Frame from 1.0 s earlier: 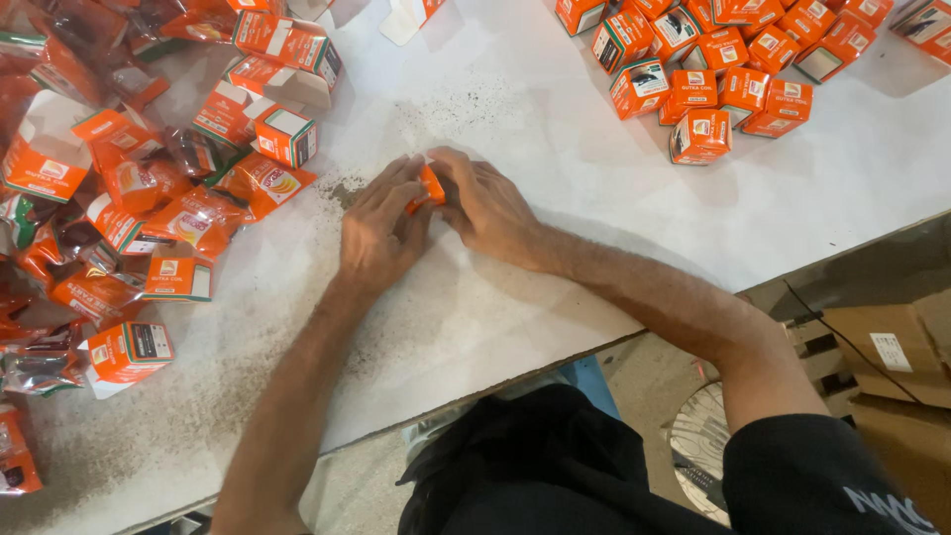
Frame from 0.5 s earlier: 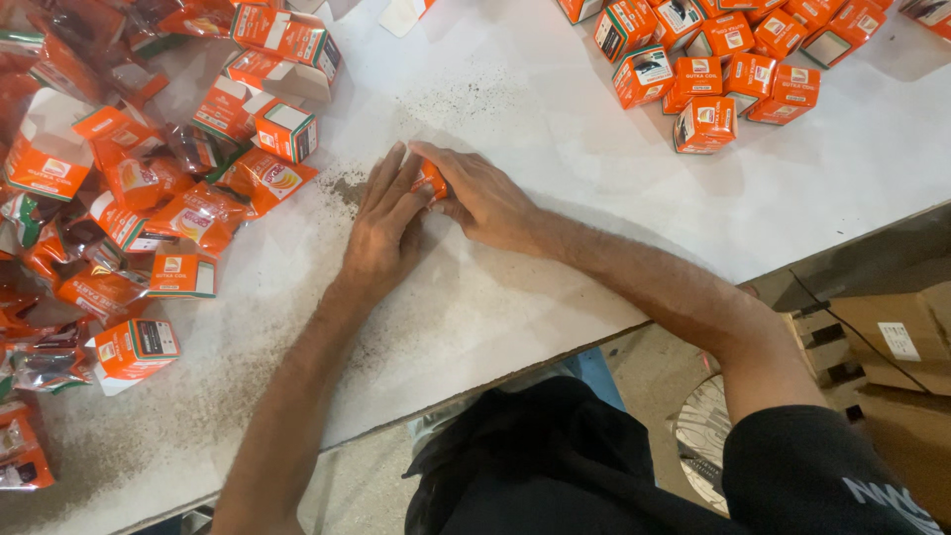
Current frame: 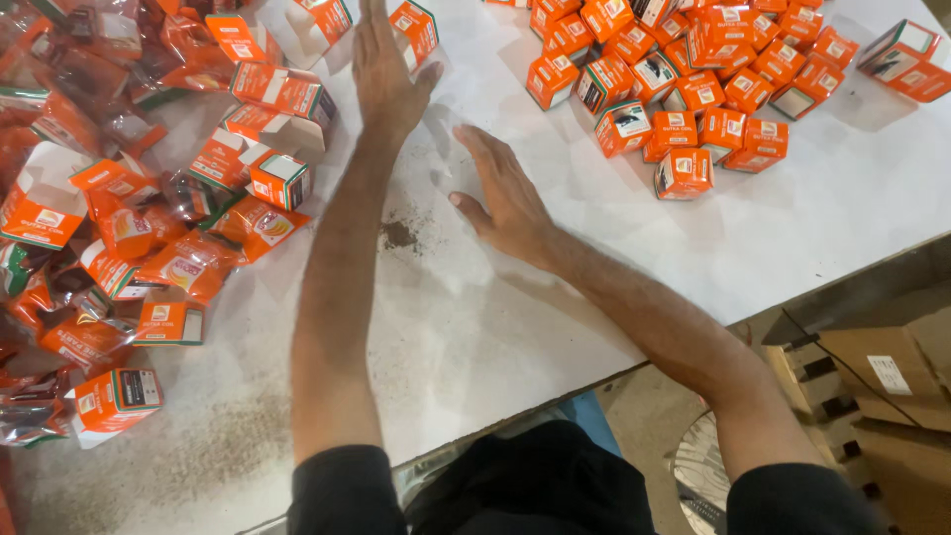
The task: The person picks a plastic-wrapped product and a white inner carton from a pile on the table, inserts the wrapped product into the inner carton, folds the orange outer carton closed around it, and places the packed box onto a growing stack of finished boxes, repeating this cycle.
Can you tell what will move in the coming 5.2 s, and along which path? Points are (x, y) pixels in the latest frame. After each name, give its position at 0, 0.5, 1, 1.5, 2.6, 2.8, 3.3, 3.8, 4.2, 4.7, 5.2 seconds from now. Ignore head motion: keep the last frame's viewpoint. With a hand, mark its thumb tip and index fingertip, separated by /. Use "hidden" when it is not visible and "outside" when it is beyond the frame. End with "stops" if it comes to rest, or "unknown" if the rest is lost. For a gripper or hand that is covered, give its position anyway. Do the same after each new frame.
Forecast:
small orange carton: (413, 33) (450, 190) (426, 230) (428, 231) (416, 232) (418, 234) (417, 236) (415, 234) (417, 234) (425, 235) (432, 239)
orange plastic-wrapped product: (260, 226) (260, 226) (344, 235) (420, 228) (406, 227) (413, 231) (420, 241) hidden hidden hidden hidden
left hand: (440, 58)/outside (352, 223)/(344, 182) (358, 246)/(341, 212) (423, 245)/(417, 218) (412, 214)/(415, 209) (403, 207)/(417, 211) (418, 228)/(414, 211) (404, 228)/(406, 218) (406, 226)/(406, 206) (423, 247)/(415, 234) (421, 248)/(422, 235)
right hand: (456, 197)/(470, 125) (443, 221)/(451, 168) (437, 260)/(428, 210) (434, 265)/(430, 218) (426, 264)/(423, 200) (424, 266)/(421, 198) (425, 268)/(420, 195) (434, 257)/(419, 218) (434, 257)/(432, 220) (431, 255)/(428, 213) (438, 252)/(427, 226)

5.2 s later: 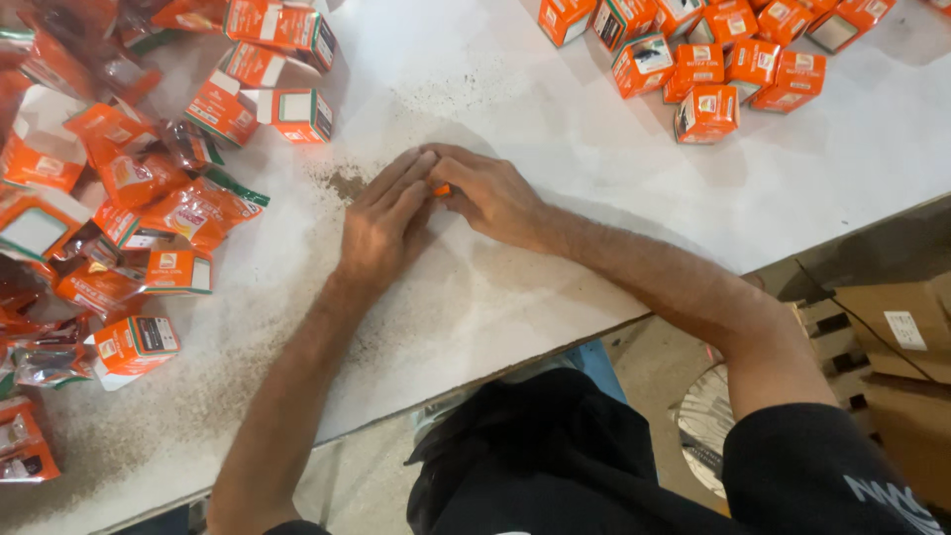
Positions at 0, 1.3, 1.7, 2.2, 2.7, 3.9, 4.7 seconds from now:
small orange carton: (438, 187) outside stops
small orange carton: (302, 114) (439, 154) (426, 174) (424, 176) (414, 177) (422, 177) (574, 5)
small orange carton: (178, 270) (178, 270) (178, 270) (178, 270) (178, 270) (178, 270) (270, 238)
orange plastic-wrapped product: (205, 211) (205, 211) (326, 176) (416, 179) (408, 175) hidden hidden
left hand: (428, 197)/(427, 182) (299, 199)/(279, 156) (333, 202)/(314, 171) (435, 203)/(420, 167) (405, 172)/(384, 138) (425, 201)/(419, 172) (300, 234)/(243, 199)
right hand: (445, 201)/(433, 172) (430, 193)/(433, 129) (435, 202)/(429, 144) (433, 204)/(419, 153) (423, 213)/(416, 152) (438, 198)/(437, 153) (455, 150)/(470, 89)

